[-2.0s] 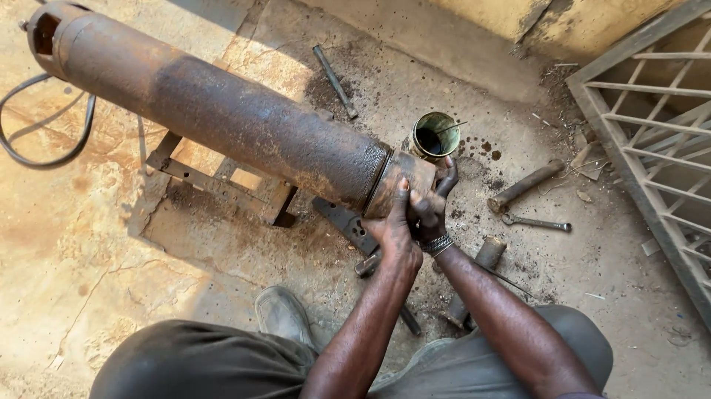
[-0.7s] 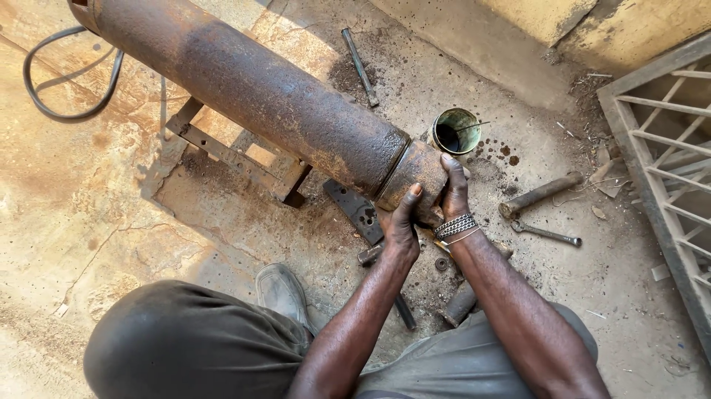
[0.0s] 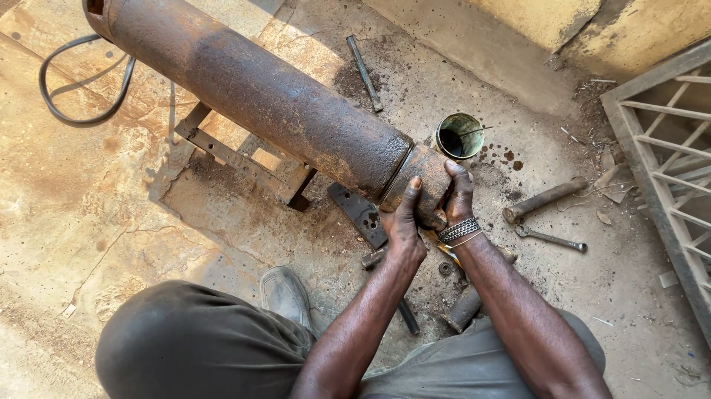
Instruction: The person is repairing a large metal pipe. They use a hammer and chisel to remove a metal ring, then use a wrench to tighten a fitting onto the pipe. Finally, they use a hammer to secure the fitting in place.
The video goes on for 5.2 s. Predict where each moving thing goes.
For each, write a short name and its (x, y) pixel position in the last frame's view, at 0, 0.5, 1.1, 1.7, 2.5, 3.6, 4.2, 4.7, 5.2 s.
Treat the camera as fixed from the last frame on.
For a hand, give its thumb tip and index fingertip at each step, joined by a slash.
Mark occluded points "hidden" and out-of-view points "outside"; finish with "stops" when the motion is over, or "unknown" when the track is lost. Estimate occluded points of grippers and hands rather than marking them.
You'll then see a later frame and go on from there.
rusty notched end fitting: (420, 184) (417, 183) (418, 186) (414, 187) (419, 190) (426, 184) (429, 185) stops
left hand: (416, 190)/(389, 208) (416, 187)/(389, 206) (409, 191)/(398, 189) (393, 204)/(404, 191) (396, 205)/(401, 207) (419, 192)/(394, 202) (424, 204)/(390, 212) (424, 204)/(401, 210) (431, 200)/(399, 202)
right hand: (451, 163)/(434, 159) (451, 162)/(433, 160) (446, 163)/(438, 152) (434, 181)/(444, 155) (443, 177)/(445, 158) (420, 185)/(456, 163) (465, 189)/(479, 172) (451, 181)/(455, 161) (479, 170)/(479, 169)

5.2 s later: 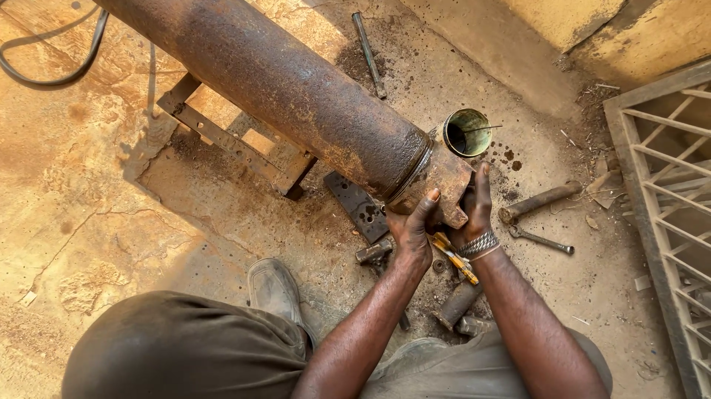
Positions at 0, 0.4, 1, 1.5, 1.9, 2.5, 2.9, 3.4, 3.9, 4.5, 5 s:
rusty notched end fitting: (435, 185) (437, 185) (435, 185) (432, 189) (426, 180) (411, 179) (418, 177) (420, 180) (422, 183) (421, 184) (427, 181)
left hand: (435, 198)/(397, 196) (435, 200)/(391, 196) (436, 199)/(380, 212) (407, 207)/(415, 188) (427, 175)/(392, 203) (382, 194)/(385, 200) (403, 169)/(404, 173) (405, 178)/(410, 184) (393, 195)/(396, 195) (391, 205)/(411, 192) (412, 213)/(386, 182)
right hand: (486, 170)/(481, 167) (445, 211)/(452, 163) (484, 175)/(450, 181) (438, 196)/(457, 156) (461, 144)/(450, 140) (386, 222)/(409, 137) (405, 195)/(414, 130) (411, 209)/(434, 148) (384, 226)/(439, 146) (381, 212)/(442, 144) (402, 166)/(420, 140)

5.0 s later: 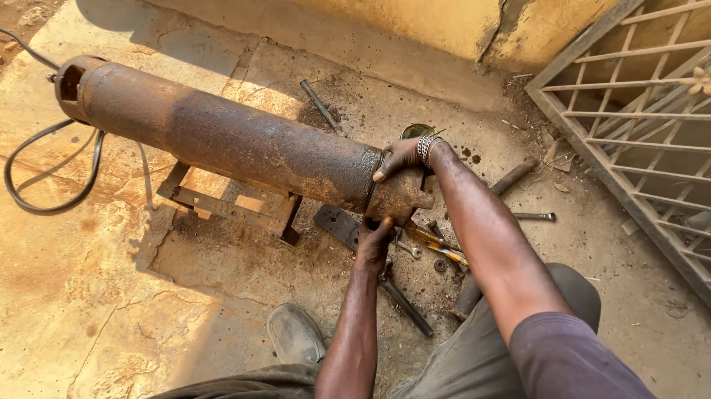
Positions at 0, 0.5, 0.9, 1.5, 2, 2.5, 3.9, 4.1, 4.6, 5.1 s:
left hand: (395, 220)/(368, 206) (352, 205)/(397, 195) (346, 215)/(388, 207) (349, 189)/(368, 183) (330, 210)/(371, 202) (334, 201)/(387, 178) (339, 211)/(368, 198) (342, 214)/(377, 202) (342, 192)/(376, 189) (351, 190)/(382, 190)
right hand: (372, 182)/(383, 160) (389, 221)/(401, 154) (376, 223)/(401, 157) (380, 188)/(384, 152) (393, 195)/(392, 165) (357, 228)/(392, 154) (391, 212)/(400, 146) (391, 195)/(392, 161) (368, 234)/(397, 151) (388, 237)/(409, 154)

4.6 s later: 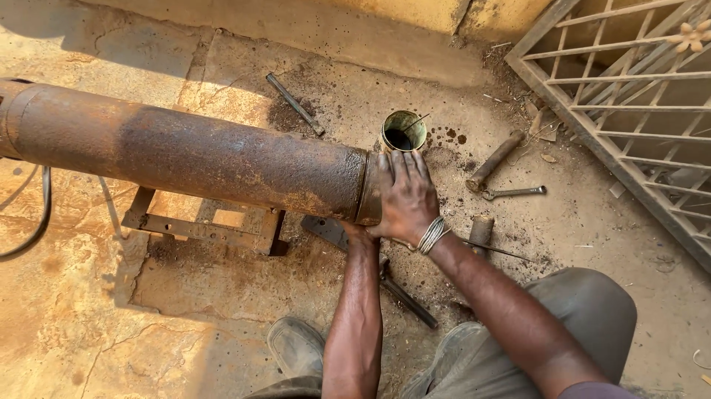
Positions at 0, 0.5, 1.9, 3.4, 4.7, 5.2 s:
left hand: (328, 194)/(363, 184) (337, 190)/(369, 184) (322, 198)/(352, 182) (320, 183)/(344, 173) (330, 196)/(365, 174) (322, 204)/(357, 179)
right hand: (361, 239)/(381, 146) (383, 239)/(395, 148) (383, 236)/(381, 146) (356, 238)/(377, 146) (386, 214)/(385, 142) (372, 228)/(378, 132)

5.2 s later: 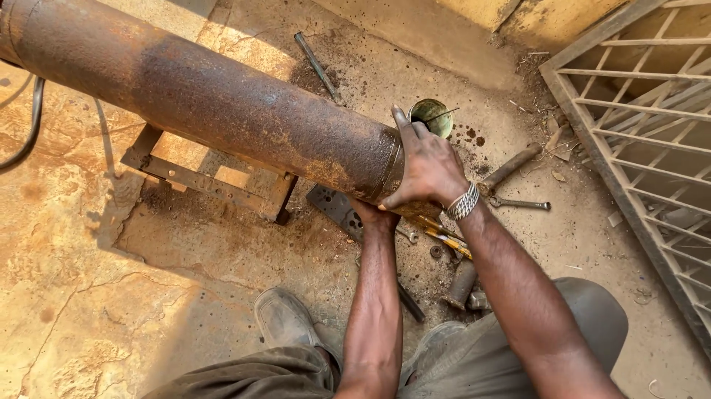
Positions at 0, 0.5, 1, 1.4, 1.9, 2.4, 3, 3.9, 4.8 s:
rusty notched end fitting: (412, 172) (407, 175) (409, 171) (403, 167) (402, 164) (399, 164) (407, 168) (403, 167) (402, 166)
hammer with metal handle: (402, 292) (402, 292) (402, 292) (402, 292) (402, 292) (400, 268) (475, 244) (464, 227) (459, 208)
left hand: (333, 180)/(370, 161) (362, 154)/(406, 143) (355, 162)/(401, 147) (345, 177)/(389, 154) (375, 170)/(383, 174) (379, 176)/(344, 165) (372, 174)/(382, 172) (379, 177)/(381, 155) (380, 168)/(384, 163)
right hand: (383, 212)/(405, 116) (375, 223)/(414, 144) (376, 211)/(411, 128) (384, 196)/(397, 116) (428, 191)/(430, 190) (386, 267)/(387, 251) (453, 226)/(459, 212) (444, 213)/(456, 216) (442, 202)/(455, 196)

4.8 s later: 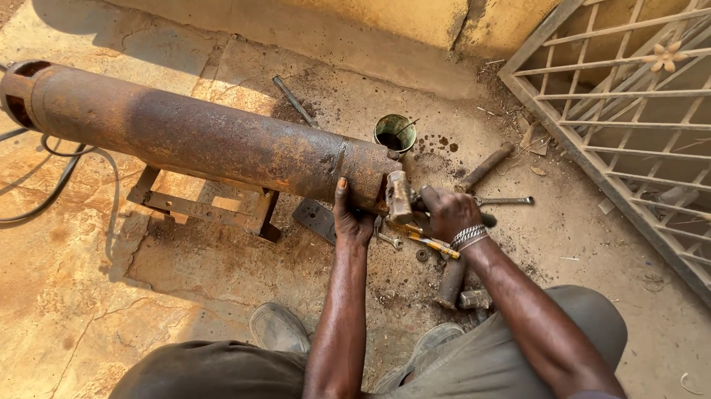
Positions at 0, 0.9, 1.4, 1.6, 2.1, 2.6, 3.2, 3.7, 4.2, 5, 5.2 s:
large rusty metal pipe: (180, 135) (182, 134) (182, 133) (181, 133) (181, 133) (179, 132) (160, 135) (163, 151) (174, 145) (182, 139) (182, 136)
rusty notched end fitting: (369, 175) (370, 174) (369, 173) (370, 173) (372, 172) (363, 172) (347, 182) (341, 198) (361, 185) (382, 179) (377, 178)
hammer with metal handle: (422, 205) (415, 205) (415, 210) (434, 259) (436, 240) (419, 246) (394, 255) stops
open tin can of oil: (394, 135) (394, 135) (394, 135) (394, 135) (394, 135) (394, 135) (392, 138) (447, 103) (450, 97) stops
left hand: (346, 178)/(356, 175) (344, 179)/(353, 186) (349, 178)/(360, 176) (349, 183)/(356, 176) (349, 181)/(357, 179) (346, 182)/(319, 195) (329, 193)/(315, 194) (320, 220)/(315, 223) (342, 205)/(304, 208) (332, 139)/(376, 122) (327, 147)/(366, 130)
right hand: (413, 204)/(426, 198) (412, 206)/(423, 200) (412, 212)/(425, 211) (419, 238)/(427, 235) (418, 208)/(428, 206) (403, 257)/(413, 250) (396, 156)/(391, 136) (450, 117)/(451, 108) (387, 135)/(380, 118) (390, 187)/(376, 146) (385, 211)/(372, 144)

